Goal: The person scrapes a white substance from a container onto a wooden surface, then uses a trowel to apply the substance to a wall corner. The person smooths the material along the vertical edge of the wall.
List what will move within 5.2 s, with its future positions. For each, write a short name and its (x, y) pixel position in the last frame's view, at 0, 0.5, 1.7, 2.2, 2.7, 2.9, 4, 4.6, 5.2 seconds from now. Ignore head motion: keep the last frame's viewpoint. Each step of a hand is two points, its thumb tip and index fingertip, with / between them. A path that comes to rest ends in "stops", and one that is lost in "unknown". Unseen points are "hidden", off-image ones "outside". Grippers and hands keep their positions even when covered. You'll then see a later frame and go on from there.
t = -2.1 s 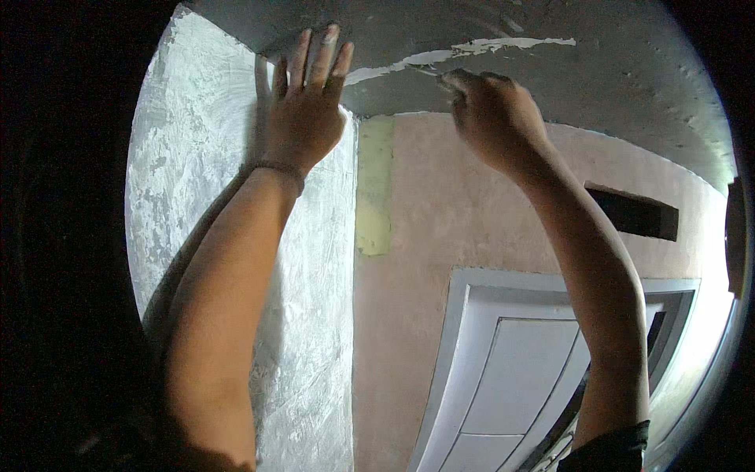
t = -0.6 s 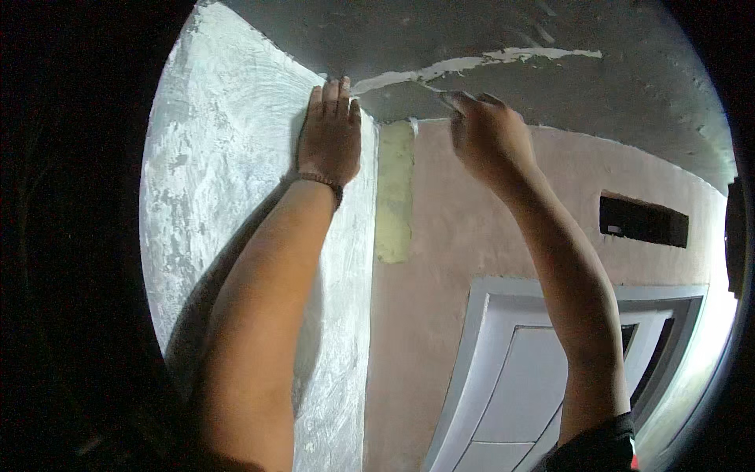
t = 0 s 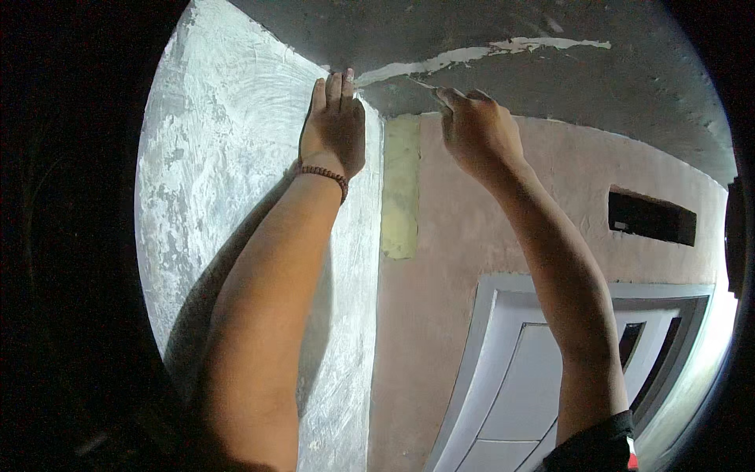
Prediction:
small metal putty knife: (435, 92) (432, 84) (391, 102) (393, 95) (391, 101) (396, 98) (412, 103) (392, 102) (403, 100)
left hand: (354, 127)/(348, 96) (354, 132)/(349, 101) (345, 131)/(349, 98) (350, 132)/(346, 108) (350, 91)/(349, 66) (322, 40)/outside outside outside outside
right hand: (451, 114)/(446, 98) (444, 113)/(437, 96) (412, 117)/(406, 105) (410, 115)/(404, 101) (405, 121)/(397, 109) (412, 122)/(406, 108) (428, 120)/(422, 105) (408, 116)/(401, 104) (413, 115)/(404, 101)

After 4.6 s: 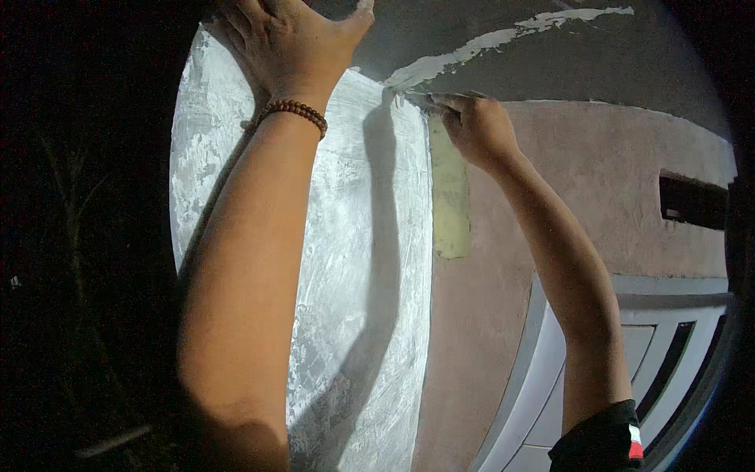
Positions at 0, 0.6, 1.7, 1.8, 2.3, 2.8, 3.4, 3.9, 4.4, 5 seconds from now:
small metal putty knife: (429, 98) (440, 95) (432, 95) (430, 104) (415, 102) (422, 96) (437, 111) (460, 96) (443, 106) (434, 109)
left hand: (345, 1)/outside outside outside outside outside outside (341, 1)/outside outside outside (360, 10)/outside
right hand: (447, 111)/(439, 99) (452, 110)/(441, 96) (446, 112)/(445, 107) (444, 117)/(442, 111) (433, 118)/(433, 115) (436, 109)/(434, 106) (449, 117)/(449, 113) (473, 107)/(464, 95) (459, 113)/(452, 103) (449, 119)/(444, 109)

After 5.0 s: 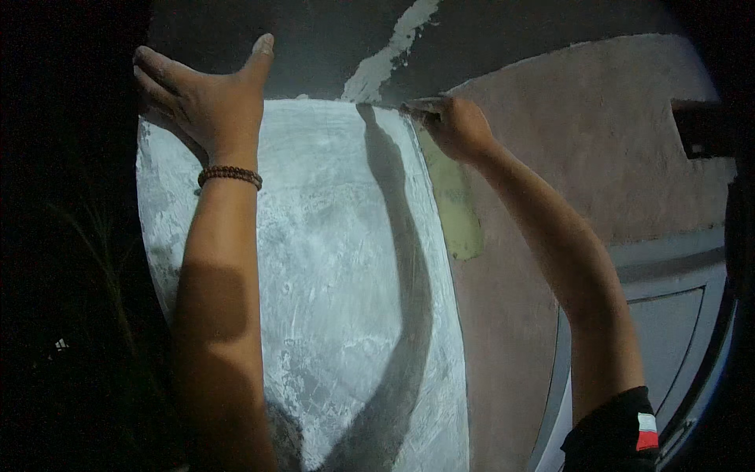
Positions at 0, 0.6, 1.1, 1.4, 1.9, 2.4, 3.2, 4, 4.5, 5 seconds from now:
small metal putty knife: (403, 110) (410, 102) (411, 104) (406, 105) (407, 107) (406, 102) (408, 106) (435, 81) (409, 93) (414, 93)
left hand: (275, 46)/(146, 52) (272, 45)/(149, 49) (264, 50)/(146, 52) (258, 53)/(145, 55) (298, 157)/(298, 122) (307, 125)/(302, 89) (307, 127)/(303, 92) stops
right hand: (420, 115)/(415, 106) (424, 109)/(417, 100) (425, 109)/(415, 100) (420, 110)/(410, 103) (424, 116)/(412, 110) (422, 106)/(416, 103) (424, 110)/(423, 106) (442, 87)/(437, 85) (431, 99)/(424, 92) (436, 106)/(424, 93)

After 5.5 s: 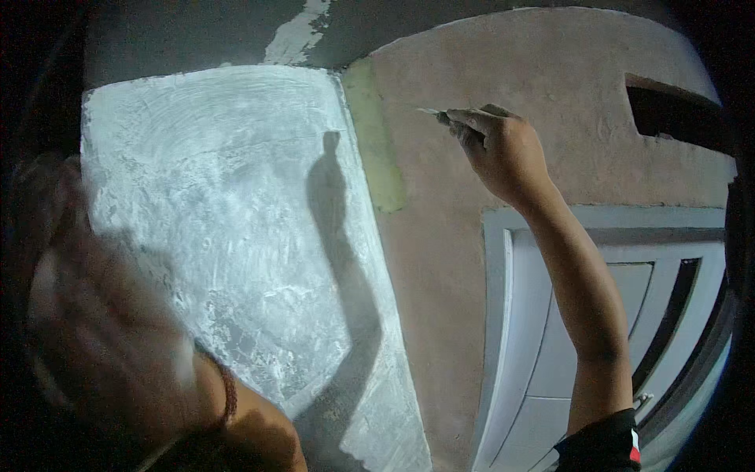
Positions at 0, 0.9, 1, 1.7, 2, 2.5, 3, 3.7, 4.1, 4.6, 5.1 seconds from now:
small metal putty knife: (442, 116) (473, 145) (474, 150) (441, 143) (430, 134) (409, 116) (372, 55) (349, 44) (335, 55) (339, 48) (349, 40)
left hand: (108, 206)/(86, 185) (95, 380)/(83, 380) (97, 378)/(85, 379) (92, 338)/(81, 339) (89, 337)/(78, 339) (72, 336)/(61, 337) (223, 78)/(212, 62) (238, 53)/(223, 58) stops
right hand: (466, 130)/(457, 115) (489, 160)/(481, 145) (489, 164)/(480, 150) (459, 153)/(450, 141) (449, 146)/(440, 131) (431, 127)/(420, 110) (391, 61)/(379, 53) (367, 56)/(360, 44) (353, 70)/(356, 68) (359, 63)/(354, 55) (363, 53)/(358, 43)

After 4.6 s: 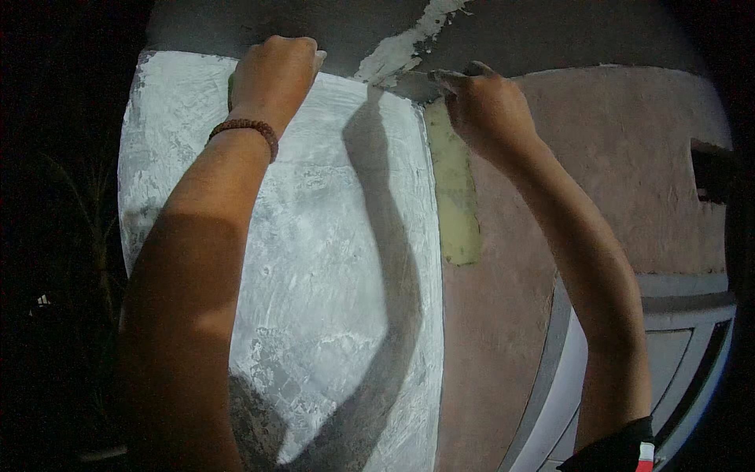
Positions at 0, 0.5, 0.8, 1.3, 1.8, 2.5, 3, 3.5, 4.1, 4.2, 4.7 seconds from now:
small metal putty knife: (432, 77) (442, 70) (438, 72) (426, 82) (419, 94) (440, 83) (421, 76) (436, 73) (416, 68) (400, 68) (383, 67)
left hand: (317, 56)/(296, 62) (315, 53)/(299, 62) (314, 54)/(301, 63) (321, 53)/(298, 60) (312, 57)/(301, 66) (321, 57)/(298, 65) (321, 56)/(304, 62) (321, 56)/(304, 65) (322, 56)/(307, 62) (321, 55)/(306, 62) (310, 60)/(319, 61)
right hand: (453, 98)/(447, 88) (458, 88)/(450, 75) (456, 96)/(456, 94) (446, 99)/(446, 97) (440, 107)/(429, 89) (456, 93)/(443, 77) (449, 85)/(437, 72) (460, 82)/(449, 68) (436, 81)/(428, 71) (423, 77)/(417, 70) (413, 80)/(412, 72)

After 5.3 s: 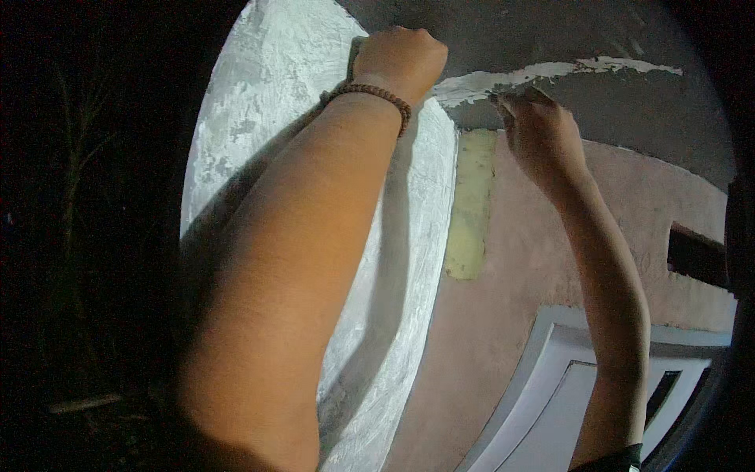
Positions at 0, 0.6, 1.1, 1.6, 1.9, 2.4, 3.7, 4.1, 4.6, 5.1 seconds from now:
small metal putty knife: (494, 98) (507, 115) (507, 116) (507, 119) (499, 126) (513, 116) (504, 126) (492, 129) (513, 118) (500, 124)
left hand: (413, 59)/(412, 62) (412, 58)/(408, 61) (408, 58)/(409, 64) (409, 57)/(406, 61) (408, 55)/(408, 59) (417, 58)/(401, 55) (415, 55)/(392, 54) stops
right hand: (510, 109)/(508, 101) (517, 128)/(516, 121) (521, 130)/(521, 124) (521, 131)/(519, 130) (512, 137)/(514, 132) (524, 129)/(525, 121) (510, 138)/(509, 132) (503, 146)/(501, 143) (525, 132)/(523, 129) (514, 138)/(513, 139)

